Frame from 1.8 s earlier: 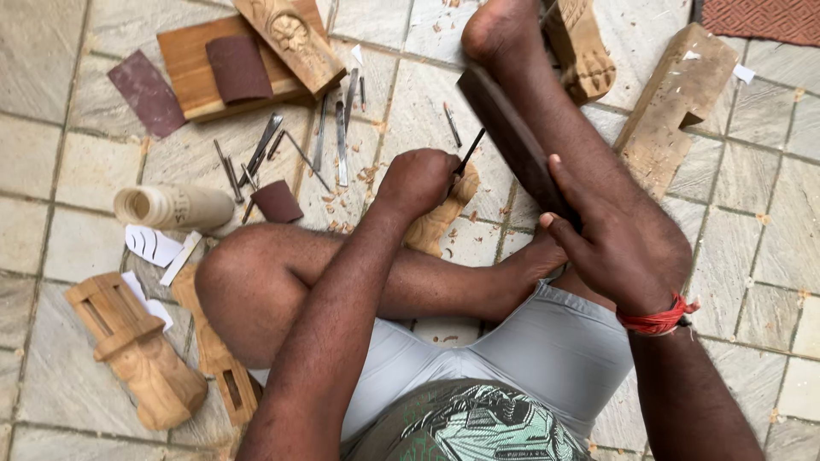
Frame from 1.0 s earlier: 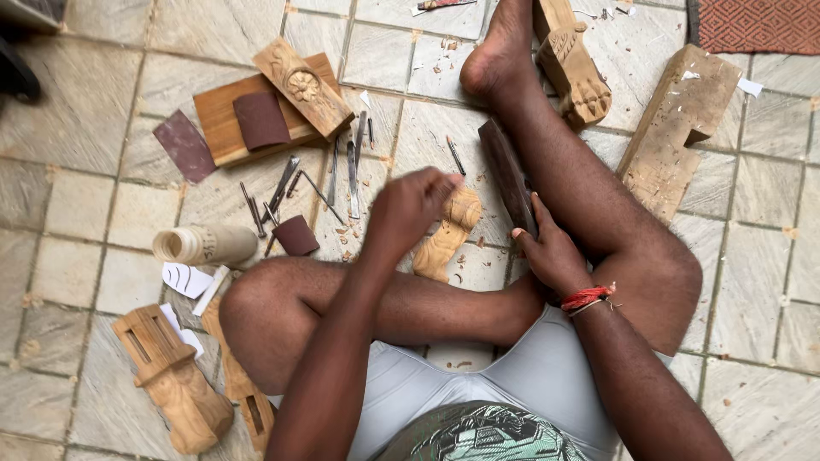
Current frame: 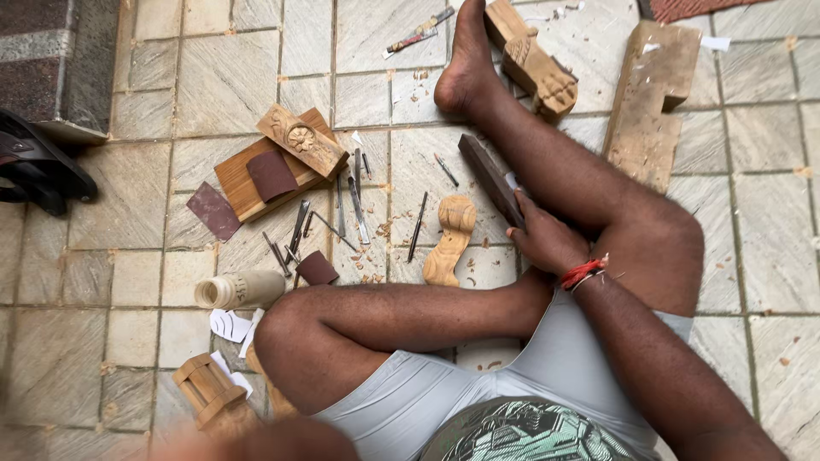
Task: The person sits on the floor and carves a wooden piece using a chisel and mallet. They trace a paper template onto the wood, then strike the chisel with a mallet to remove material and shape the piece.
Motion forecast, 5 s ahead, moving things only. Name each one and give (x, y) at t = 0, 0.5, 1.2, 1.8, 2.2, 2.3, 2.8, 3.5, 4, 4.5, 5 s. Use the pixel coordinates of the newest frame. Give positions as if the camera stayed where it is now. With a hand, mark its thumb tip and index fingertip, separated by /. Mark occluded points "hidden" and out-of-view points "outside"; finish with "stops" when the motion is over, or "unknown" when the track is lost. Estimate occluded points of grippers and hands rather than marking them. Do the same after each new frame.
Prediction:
dark wooden mallet stick: (500, 190) (482, 198) (499, 183) (540, 121) (497, 129) (487, 156) (511, 127) (489, 126) (483, 144) (462, 183) (468, 165)
thin dark metal chisel: (418, 227) (406, 227) (426, 167) (427, 167) (426, 167) (426, 170) (426, 176) (426, 175) (424, 183) (421, 191) (426, 197)
left hand: (466, 214)/(446, 213) (413, 245)/(394, 239) (439, 188)/(441, 177) (441, 189)/(444, 180) (440, 189)/(443, 182) (441, 189)/(444, 182) (442, 194)/(445, 191) (438, 197)/(442, 194) (441, 205)/(439, 199) (436, 206)/(436, 200) (430, 212)/(433, 210)
right hand: (509, 232)/(519, 189) (491, 244)/(503, 200) (498, 222)/(516, 184) (525, 172)/(534, 131) (495, 183)/(505, 113) (508, 193)/(507, 130) (512, 171)/(526, 108) (502, 180)/(513, 112) (490, 200)/(487, 135) (496, 233)/(489, 167) (485, 233)/(500, 167)

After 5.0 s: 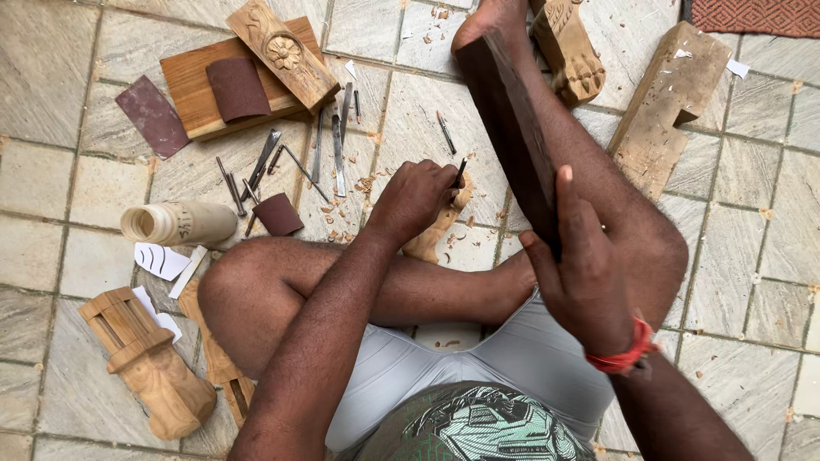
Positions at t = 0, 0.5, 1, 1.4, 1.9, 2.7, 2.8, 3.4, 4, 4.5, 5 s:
dark wooden mallet stick: (523, 156) (477, 187) (486, 170) (499, 157) (498, 172) (516, 169) (520, 170) (532, 204) (569, 194) (600, 185) (585, 188)
thin dark metal chisel: (457, 178) (448, 189) (453, 179) (457, 180) (461, 172) (459, 177) (463, 176) (384, 165) (446, 200) (422, 188) (423, 185)
small curved wooden paw carving: (438, 223) (438, 223) (438, 223) (438, 223) (438, 223) (438, 223) (438, 223) (438, 223) (438, 223) (464, 229) (440, 239)
left hand: (444, 188)/(447, 186) (442, 187)/(449, 185) (441, 190)/(443, 182) (445, 190)/(447, 185) (445, 188)/(451, 180) (448, 193)/(452, 188) (448, 192)/(451, 188) (388, 183)/(380, 185) (429, 231)/(429, 214) (429, 215)/(417, 212) (438, 222)/(418, 209)
right hand: (519, 236)/(564, 170) (503, 245)/(513, 177) (503, 244)/(524, 179) (509, 233)/(537, 169) (511, 233)/(529, 167) (527, 229)/(549, 169) (527, 236)/(545, 175) (520, 237)/(547, 186) (540, 231)/(586, 181) (562, 225)/(615, 179) (546, 235)/(600, 186)

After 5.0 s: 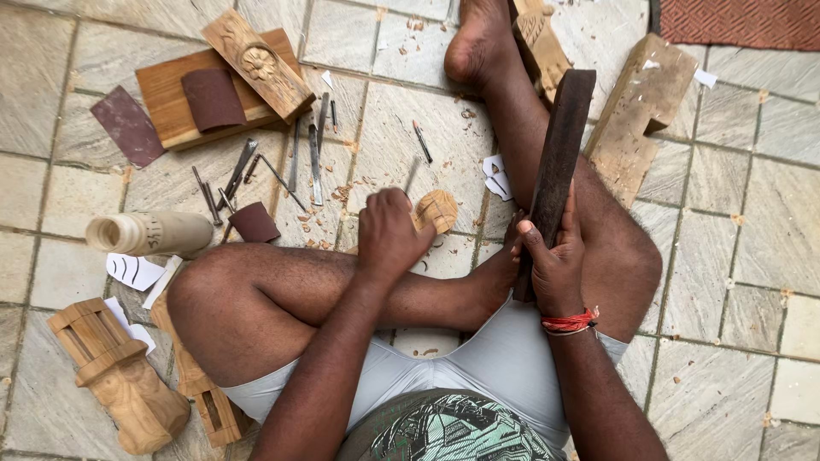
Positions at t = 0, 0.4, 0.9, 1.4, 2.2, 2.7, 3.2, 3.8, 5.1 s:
dark wooden mallet stick: (555, 182) (571, 205) (568, 199) (569, 161) (514, 141) (494, 147) (445, 128) (447, 109) (378, 139)
thin dark metal chisel: (407, 183) (410, 185) (400, 170) (376, 165) (391, 159) (398, 156) (407, 156) (398, 155) (383, 182)
small curved wooden paw carving: (427, 220) (417, 215) (391, 218) stops
left hand: (422, 219)/(402, 206) (412, 233)/(398, 202) (420, 220)/(391, 188) (381, 168)/(394, 164) (401, 170)/(398, 159) (405, 172)/(404, 159) (413, 169)/(412, 161) (408, 175)/(396, 167) (394, 188)/(385, 187)
right hand: (522, 224)/(568, 181) (532, 258)/(581, 201) (527, 264)/(579, 200) (521, 242)/(581, 179) (500, 220)/(510, 184) (489, 217)/(497, 175) (473, 162)/(448, 95) (452, 136)/(438, 103) (392, 138)/(345, 111)

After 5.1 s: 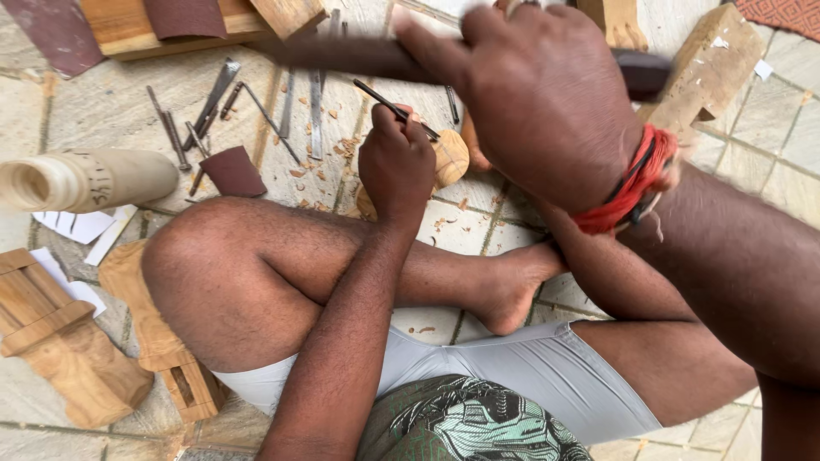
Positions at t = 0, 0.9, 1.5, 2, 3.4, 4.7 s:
dark wooden mallet stick: (442, 60) (495, 44) (551, 74) (577, 90) (460, 124) (418, 92)
thin dark metal chisel: (396, 110) (422, 88) (440, 86) (449, 92) (387, 170) (399, 133)
left hand: (409, 120)/(397, 117) (431, 108)/(419, 99) (441, 112)/(428, 96) (442, 117)/(437, 101) (404, 162)/(394, 161) (421, 143)/(401, 129)
right hand: (462, 61)/(401, 3) (517, 108)/(507, 18) (552, 131)/(563, 35) (567, 152)/(591, 54) (496, 201)/(506, 98) (457, 115)/(402, 63)

